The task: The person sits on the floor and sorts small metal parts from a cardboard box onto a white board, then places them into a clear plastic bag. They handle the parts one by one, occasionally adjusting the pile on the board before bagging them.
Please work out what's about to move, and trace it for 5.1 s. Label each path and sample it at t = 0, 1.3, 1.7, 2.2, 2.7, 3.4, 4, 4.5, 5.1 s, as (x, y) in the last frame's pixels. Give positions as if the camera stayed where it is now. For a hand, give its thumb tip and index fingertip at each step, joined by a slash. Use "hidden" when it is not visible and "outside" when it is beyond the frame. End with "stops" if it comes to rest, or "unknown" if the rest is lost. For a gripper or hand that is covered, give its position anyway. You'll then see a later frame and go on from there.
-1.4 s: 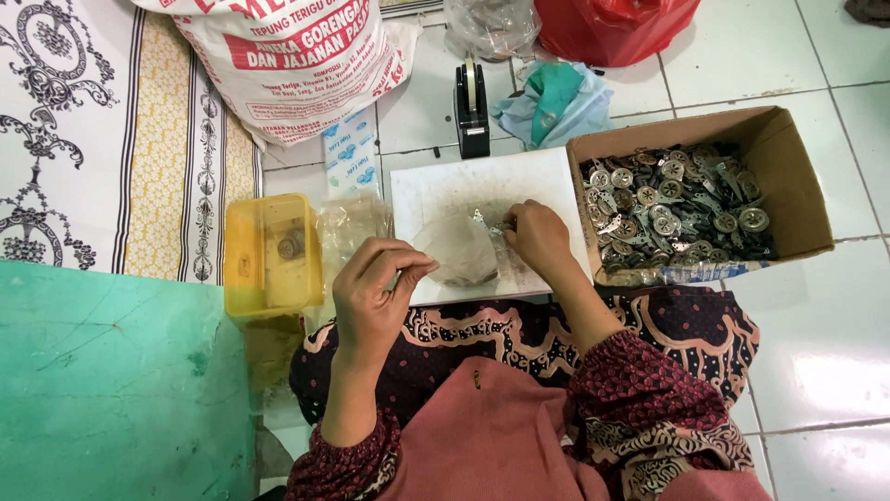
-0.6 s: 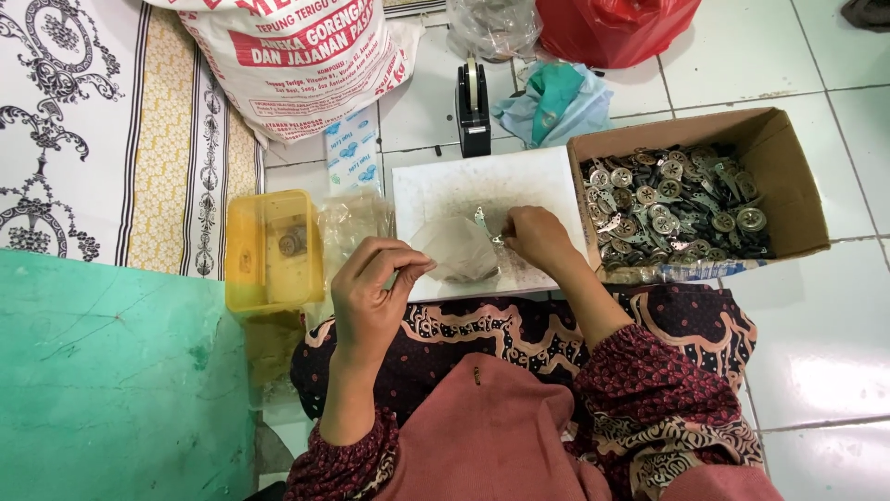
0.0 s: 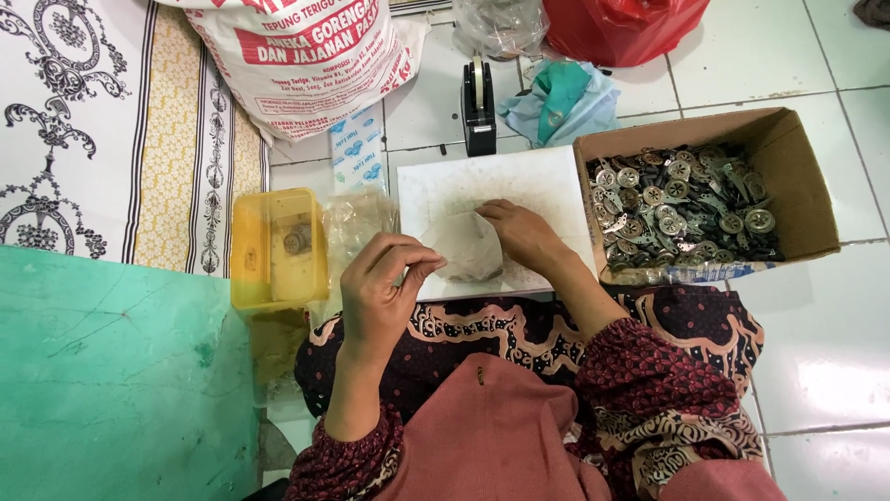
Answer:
clear plastic bag: (464, 248) (479, 253) (477, 264) (468, 261) (493, 241) (491, 225) (485, 206) (488, 198) (484, 225)
small stack of metal parts: hidden (529, 195) (469, 229) hidden hidden hidden hidden hidden hidden
left hand: (438, 251)/(437, 255) (461, 247)/(461, 254) (467, 247)/(466, 256) (459, 250)/(438, 237) (474, 279)/(462, 248) (462, 261)/(453, 233) (506, 288)/(501, 252) (501, 270)/(499, 249) (481, 239)/(495, 217)
right hand: (488, 232)/(480, 225) (536, 214)/(541, 197) (484, 244)/(489, 232) (478, 251)/(484, 244) (520, 185)/(529, 180) (524, 151)/(528, 141) (483, 289)/(463, 236) (467, 251)/(444, 213) (494, 164)/(500, 156)

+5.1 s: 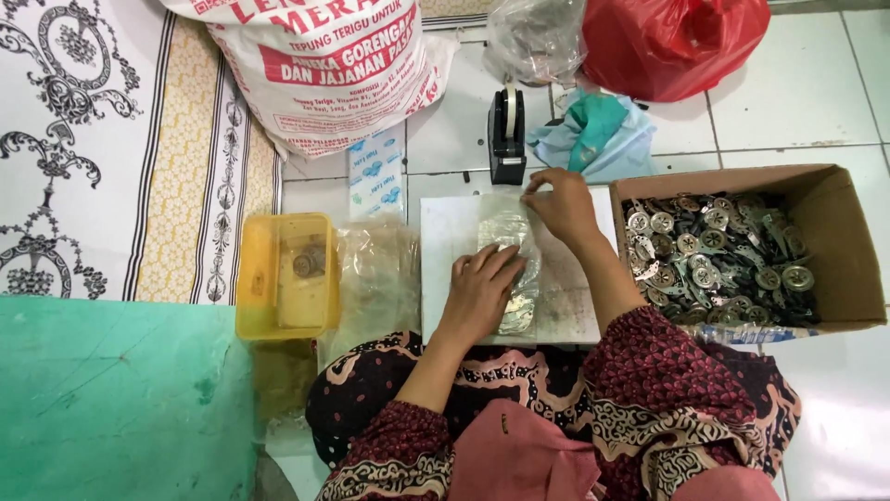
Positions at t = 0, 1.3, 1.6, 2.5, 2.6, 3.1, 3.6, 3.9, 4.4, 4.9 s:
clear plastic bag: (510, 267) (503, 289) (503, 289) (503, 300) stops
left hand: (508, 284)/(524, 262) (484, 282)/(479, 265) (486, 282)/(478, 265) (477, 273)/(474, 277) (482, 276)/(472, 266) (481, 276)/(485, 258) (489, 280)/(489, 274) (490, 285)/(489, 272) (495, 281)/(497, 274) (481, 279)/(486, 273)
right hand: (523, 201)/(530, 193) (515, 281)/(513, 262) (514, 268)/(515, 239) (520, 281)/(521, 273) (518, 276)/(523, 271) (520, 272)/(520, 260) (519, 286)/(519, 281) (513, 291)/(517, 270) (519, 287)/(523, 269) (517, 277)/(518, 269)

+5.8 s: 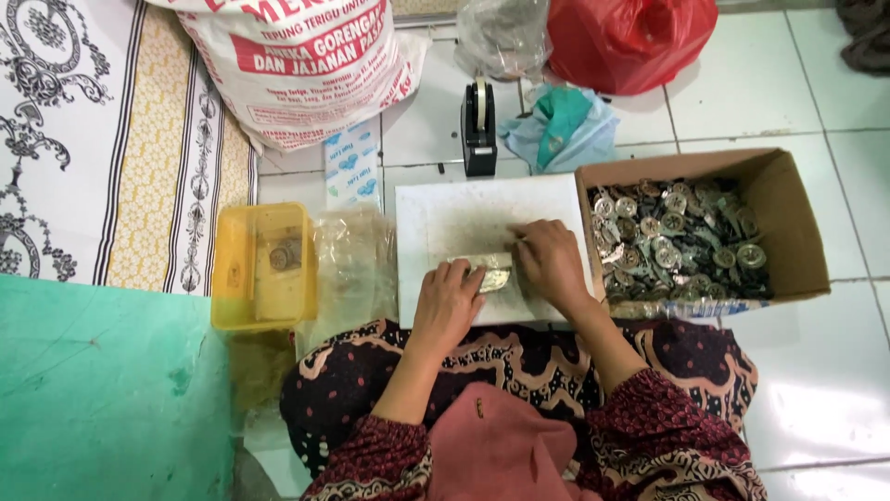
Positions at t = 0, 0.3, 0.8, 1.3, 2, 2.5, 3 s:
piece of clear tape: hidden hidden hidden (484, 156) (490, 160) (491, 267) hidden
left hand: (482, 297)/(482, 272) (478, 300)/(482, 272) (461, 292)/(477, 263) (453, 293)/(477, 269) (474, 298)/(481, 276) (477, 291)/(478, 269) (473, 290)/(478, 267)
right hand: (517, 244)/(512, 235) (511, 175)/(518, 163) (485, 144)/(490, 149) (489, 163)/(510, 166) (487, 158)/(489, 161) (495, 266)/(497, 268) (489, 264)/(496, 262)

